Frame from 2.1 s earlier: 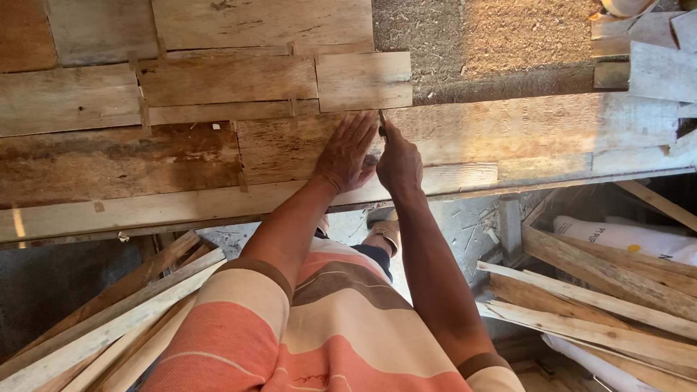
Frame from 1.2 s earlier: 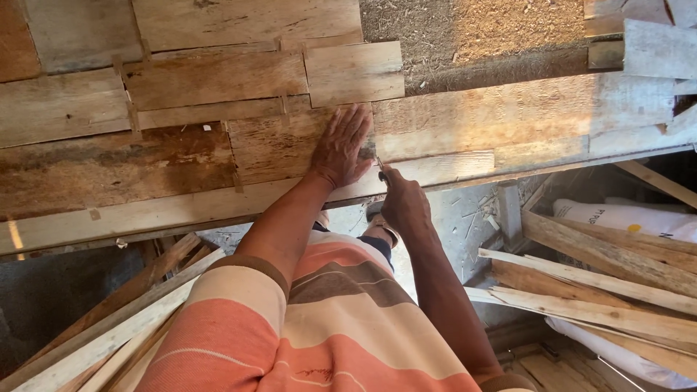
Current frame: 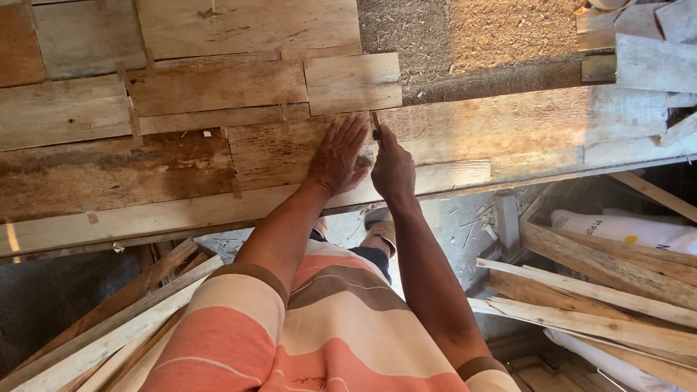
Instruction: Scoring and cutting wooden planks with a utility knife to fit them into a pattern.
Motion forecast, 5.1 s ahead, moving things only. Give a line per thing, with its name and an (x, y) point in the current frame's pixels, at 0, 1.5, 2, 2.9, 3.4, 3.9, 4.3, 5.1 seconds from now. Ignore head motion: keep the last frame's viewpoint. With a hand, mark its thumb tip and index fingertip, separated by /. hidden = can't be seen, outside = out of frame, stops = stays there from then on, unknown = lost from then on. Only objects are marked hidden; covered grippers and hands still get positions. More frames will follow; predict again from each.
red utility knife: (377, 130) (378, 182) (379, 188) (444, 91) (453, 85) (491, 59) (487, 53) (487, 47)
long wide tan veneer plank: (521, 123) (521, 123) (521, 123) (522, 124) (526, 124) (535, 113) (540, 111) (537, 105)
left hand: (370, 169)/(365, 123) (368, 169)/(364, 122) (367, 170)/(364, 126) (369, 171)/(369, 147) (375, 178)/(363, 129) (371, 167)/(355, 123) (389, 107)/(391, 123) (387, 134)/(386, 146)
right hand: (380, 147)/(379, 127) (389, 198)/(380, 175) (386, 204)/(383, 183) (446, 106)/(450, 100) (463, 98)/(463, 100) (504, 67)/(496, 72) (498, 73)/(489, 76) (498, 51)/(486, 58)

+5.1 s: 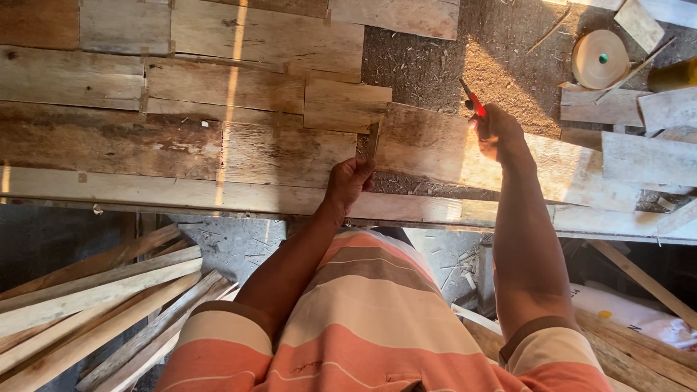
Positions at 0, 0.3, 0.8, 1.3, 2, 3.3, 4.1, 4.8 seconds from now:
red utility knife: (476, 103) (472, 101) (464, 103) (468, 98) (446, 83) (454, 169) (347, 121) (373, 154)
long wide tan veneer plank: (510, 161) (508, 159) (499, 161) (494, 152) (488, 125) stops
thin wood sliver: (372, 143) (370, 141) hidden hidden (398, 155) hidden hidden (347, 167)
left hand: (372, 161)/(371, 172) (366, 159)/(368, 168) (379, 168)/(383, 171) (335, 153)/(339, 161) (351, 154)/(354, 142) (335, 128)/(336, 127) (290, 175)/(287, 168) (342, 169)/(338, 167)
right hand: (484, 109)/(474, 112) (480, 110)/(468, 111) (473, 108)/(463, 118) (466, 111)/(463, 116) (440, 100)/(437, 89) (432, 176)/(433, 175) (348, 125)/(354, 126) (356, 171)/(353, 168)

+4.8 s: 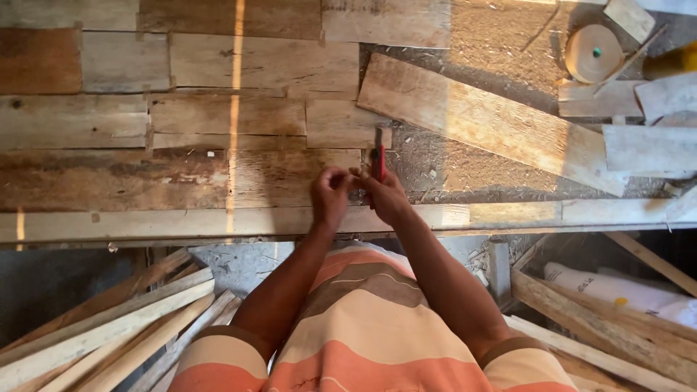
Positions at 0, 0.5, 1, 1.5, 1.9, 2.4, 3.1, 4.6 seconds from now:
red utility knife: (379, 159) (462, 212) (570, 265) (594, 286) (537, 200) (515, 187) (518, 183) (497, 180)
long wide tan veneer plank: (492, 122) (492, 122) (483, 128) (486, 129) (492, 150) (494, 165) (498, 163) (491, 168)
thin wood sliver: (355, 174) (463, 201) (573, 247) hidden hidden hidden hidden hidden
left hand: (350, 176)/(345, 175) (449, 220)/(456, 204) (397, 129)/(398, 127) (396, 118)/(397, 124) (397, 161)/(397, 165) (394, 201)/(394, 202) (354, 189)/(357, 174) (355, 195)/(355, 173)
right hand: (363, 177)/(361, 175) (444, 205)/(435, 195) (558, 241)/(556, 234) (582, 275)/(588, 273) (512, 194)/(516, 192) (484, 181)/(494, 185) (487, 180)/(497, 184) (478, 188)/(486, 194)

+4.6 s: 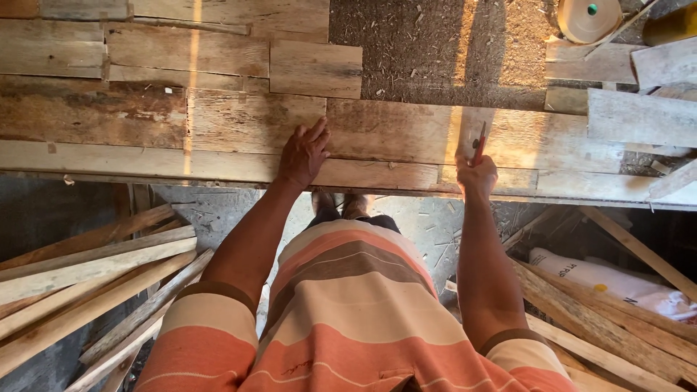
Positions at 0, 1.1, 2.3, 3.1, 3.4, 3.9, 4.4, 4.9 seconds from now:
red utility knife: (479, 149) (452, 98) (420, 181) (497, 202) (513, 191) (499, 154) (488, 139) (489, 137)
left hand: (327, 155)/(327, 131) (322, 157)/(328, 137) (330, 156)/(329, 129) (391, 155)/(385, 131) (459, 165)/(468, 141) (457, 162)/(473, 144) (455, 166)/(477, 143) (458, 158)/(474, 142)
right hand: (459, 156)/(467, 163) (450, 111)/(453, 108) (418, 186)/(416, 178) (486, 213)/(489, 208) (504, 205)/(519, 187) (496, 173)/(505, 149) (485, 163)/(497, 133) (492, 159)/(491, 134)

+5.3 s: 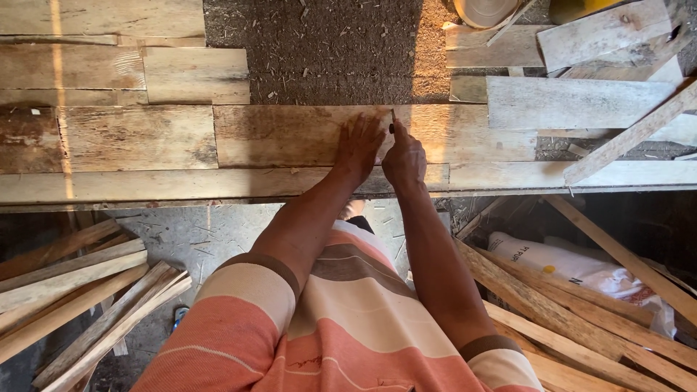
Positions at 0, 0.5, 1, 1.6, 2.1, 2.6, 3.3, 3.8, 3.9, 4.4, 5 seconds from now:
red utility knife: (393, 125) (392, 137) (391, 142) (390, 153) (388, 169) (391, 153) (387, 120) (388, 125) (386, 132) (386, 168) (384, 178)
left hand: (370, 152)/(385, 130) (375, 157)/(383, 125) (380, 161)/(385, 123) (368, 155)/(382, 124) (378, 160)/(381, 121) (375, 158)/(380, 121) (371, 155)/(380, 122) (370, 158)/(379, 129) (370, 158)/(379, 128) (377, 161)/(380, 128) (372, 168)/(376, 129)
right hand: (401, 147)/(394, 124) (398, 158)/(393, 134) (396, 165)/(395, 137) (393, 174)/(395, 147) (392, 193)/(394, 165) (394, 170)/(394, 151) (392, 137)/(392, 114) (392, 138)/(387, 125) (392, 146)/(388, 132) (395, 184)/(388, 168) (392, 198)/(388, 176)

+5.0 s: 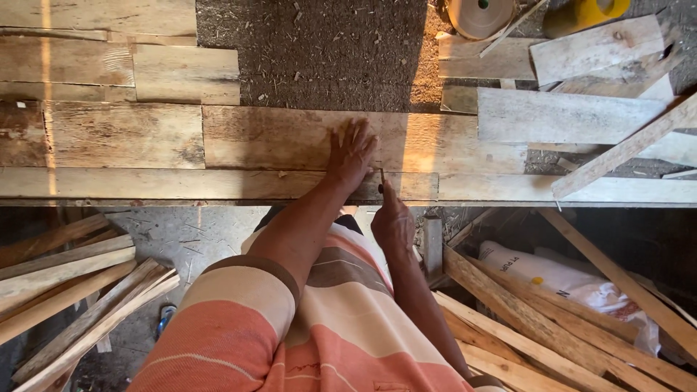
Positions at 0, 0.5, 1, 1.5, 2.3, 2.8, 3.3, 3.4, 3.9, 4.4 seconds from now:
red utility knife: (382, 185) (380, 186) (392, 172) (385, 132) (383, 148) (382, 180) (381, 181) (380, 185) (379, 188) (412, 193)
left hand: (370, 173)/(377, 135) (370, 171)/(377, 133) (364, 164)/(375, 137) (363, 159)/(377, 140) (364, 165)/(375, 140) (375, 173)/(377, 136) stops
right hand: (389, 205)/(386, 183) (385, 209)/(384, 182) (397, 188)/(396, 168) (390, 149)/(391, 126) (387, 167)/(384, 146) (391, 201)/(384, 181) (389, 197)/(385, 178) (387, 200)/(382, 184) (387, 209)/(381, 183) (413, 209)/(410, 198)

